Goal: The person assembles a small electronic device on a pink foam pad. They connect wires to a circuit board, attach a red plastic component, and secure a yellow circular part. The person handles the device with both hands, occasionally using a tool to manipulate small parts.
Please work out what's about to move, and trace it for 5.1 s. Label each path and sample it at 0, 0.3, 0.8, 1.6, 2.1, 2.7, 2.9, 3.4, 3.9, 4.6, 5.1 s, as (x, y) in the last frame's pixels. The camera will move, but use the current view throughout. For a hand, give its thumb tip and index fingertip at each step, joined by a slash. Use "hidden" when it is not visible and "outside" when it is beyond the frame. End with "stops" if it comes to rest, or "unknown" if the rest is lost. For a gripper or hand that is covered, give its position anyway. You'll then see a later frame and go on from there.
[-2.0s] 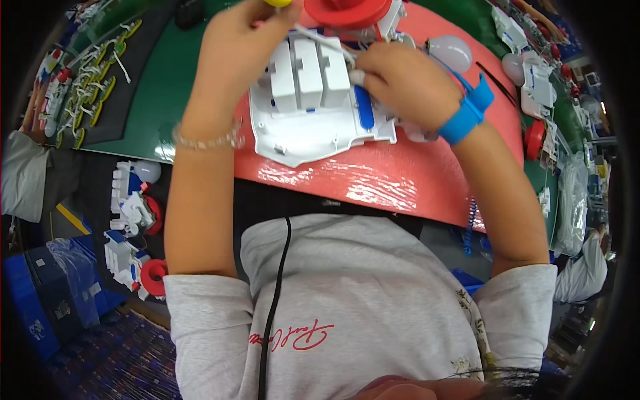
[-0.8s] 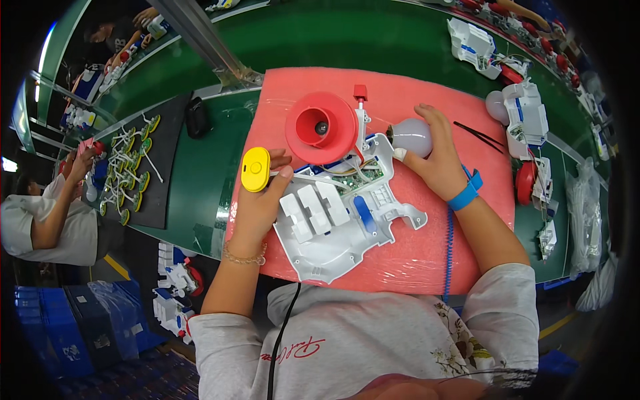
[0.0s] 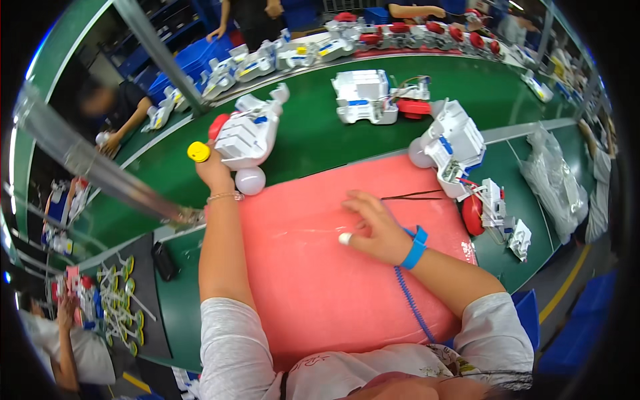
white device shell with red wheel, bulb and yellow disc: (245, 137) (261, 118) (276, 117) (127, 223) stops
white device shell with red wheel and bulb: (370, 98) (370, 98) (370, 98) (342, 107) (340, 111) (300, 205) (268, 267) (278, 309) (299, 308) (315, 312) (315, 324)
left hand: (213, 144)/(211, 140) (231, 116)/(231, 118) (292, 146)/(276, 149) (320, 117)/(315, 126) (308, 112)/(299, 114) (265, 212)/(238, 186) (247, 267)/(220, 243) (320, 343)/(288, 320) (359, 365)/(344, 324) (334, 228)/(318, 186) (317, 235)/(284, 201)
right hand: (345, 239)/(345, 204) (342, 245)/(339, 215) (343, 244)/(339, 225) (355, 222)/(349, 215) (366, 186)/(356, 177) (324, 192)/(324, 160) (321, 229)/(315, 202) (331, 240)/(321, 234) (368, 256)/(364, 249) (448, 224)/(435, 214) (345, 235)/(332, 205)

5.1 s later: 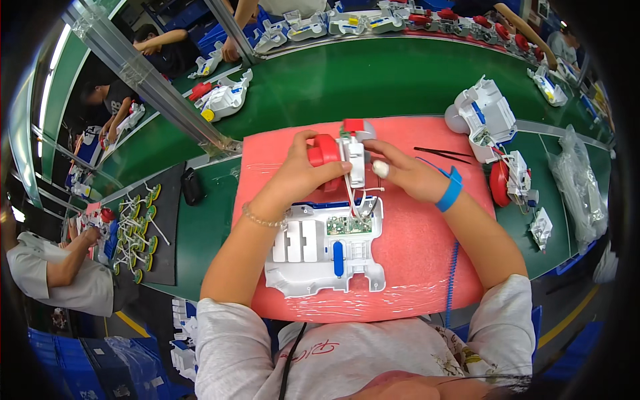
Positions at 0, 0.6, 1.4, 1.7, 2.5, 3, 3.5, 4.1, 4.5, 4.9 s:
white device shell with red wheel and bulb: (332, 228) (314, 214) (319, 220) (319, 219) (318, 218) (317, 214) (320, 216) stops
left hand: (347, 164)/(320, 134) (318, 169)/(285, 121) (328, 167)/(279, 124) (335, 169)/(284, 123) (327, 162)/(277, 127) (326, 165)/(280, 129) (325, 161)/(285, 132) (321, 157)/(284, 130) (321, 158)/(284, 130) (324, 161)/(286, 131)
right hand: (375, 166)/(365, 144) (363, 174)/(359, 165) (332, 192)/(334, 192) (337, 179)/(341, 196) (337, 191)/(349, 197) (343, 195)/(344, 205) (359, 191)/(352, 187) (351, 196)/(347, 193) stops

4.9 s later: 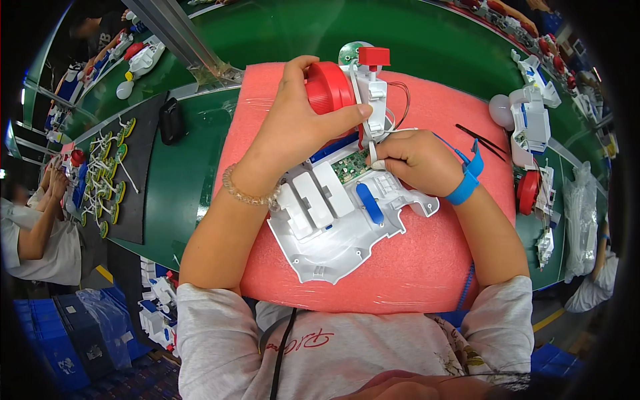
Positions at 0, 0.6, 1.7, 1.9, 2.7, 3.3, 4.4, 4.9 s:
white device shell with red wheel and bulb: (342, 181) (341, 182) (355, 194) (356, 198) (348, 191) (342, 187) stops
left hand: (365, 112)/(313, 64) (366, 111)/(314, 66) (371, 143)/(320, 68) (372, 146)/(330, 58) (362, 140)/(320, 72) (369, 134)/(318, 71) (365, 139)/(318, 76) (363, 142)/(317, 77)
right hand: (384, 164)/(372, 158) (387, 165)/(381, 161) (403, 175)/(396, 166) (408, 181)/(399, 172) (396, 182)/(392, 172) (398, 184)/(391, 176) (385, 183)/(383, 180) (385, 187)/(380, 181)

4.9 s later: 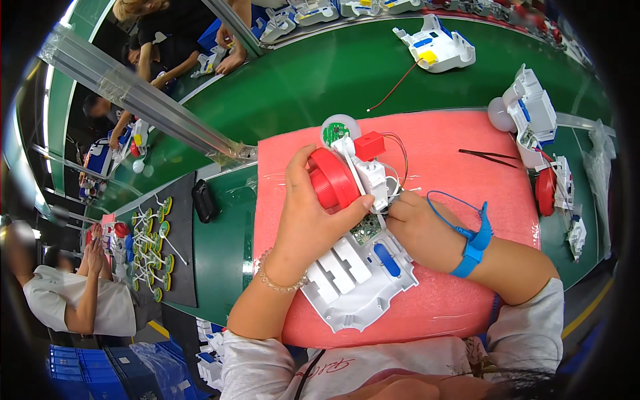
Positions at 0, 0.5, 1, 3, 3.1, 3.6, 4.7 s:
white device shell with red wheel and bulb: (358, 245) (358, 249) (356, 249) (362, 252) (360, 254) (355, 258) (361, 249)
left hand: (366, 202)/(314, 150) (373, 211)/(322, 151) (372, 211)/(321, 153) (369, 224)/(325, 152) (368, 224)/(320, 149) (358, 224)/(323, 150) (358, 212)/(321, 147)
right hand: (399, 233)/(394, 229) (402, 242)/(398, 234) (403, 244)/(401, 234) (398, 234)/(391, 235) (387, 237)/(385, 235) (395, 251)/(382, 244) (429, 200)/(407, 215)

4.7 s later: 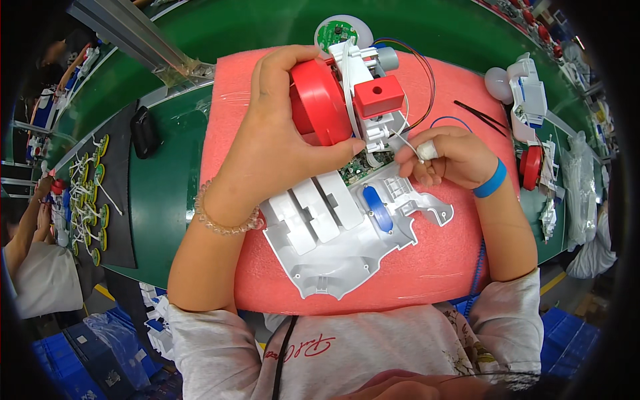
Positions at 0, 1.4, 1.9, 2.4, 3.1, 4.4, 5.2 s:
left hand: (346, 142)/(317, 50) (352, 153)/(336, 58) (353, 156)/(336, 61) (354, 154)/(337, 61) (356, 149)/(335, 61) (352, 149)/(319, 70) (151, 167)/(132, 141)
right hand: (426, 144)/(397, 157) (390, 176)/(385, 169) (389, 176)/(385, 173) (390, 182)/(397, 174) (391, 181)/(387, 171) (399, 191)/(379, 174) (416, 134)/(413, 135)

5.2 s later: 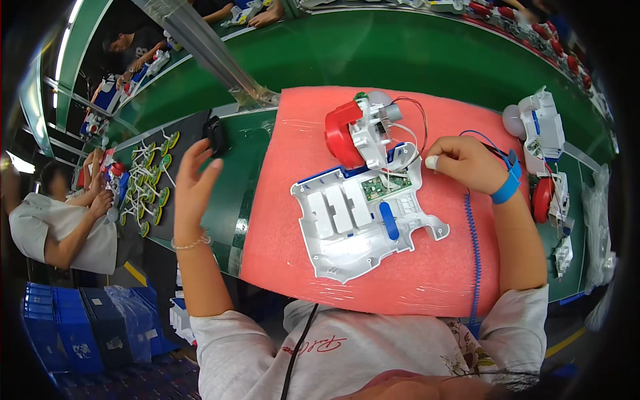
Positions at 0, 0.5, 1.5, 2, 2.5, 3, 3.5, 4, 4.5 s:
white device shell with red wheel and bulb: (364, 195) (364, 195) (364, 195) (364, 195) (364, 195) (369, 201) (361, 207) stops
yellow disc with white ribbon cable: hidden hidden (181, 174) (197, 175) (250, 226) (311, 118) (302, 117) (306, 127) (296, 125)
left hand: (220, 164)/(206, 141) (212, 195)/(194, 184) (178, 180)/(175, 171) (285, 212)/(270, 184) (373, 242)/(381, 203) (358, 158)/(392, 152) (339, 154)/(366, 150) (336, 163)/(366, 162) (332, 163)/(363, 155)
right hand: (431, 164)/(430, 165) (428, 166)/(434, 172) (451, 150)/(449, 153) (411, 214)/(400, 199) (410, 245)/(396, 232) (415, 186)/(406, 179) (387, 191)/(383, 189) (388, 200)/(384, 195) (391, 199)/(384, 197)

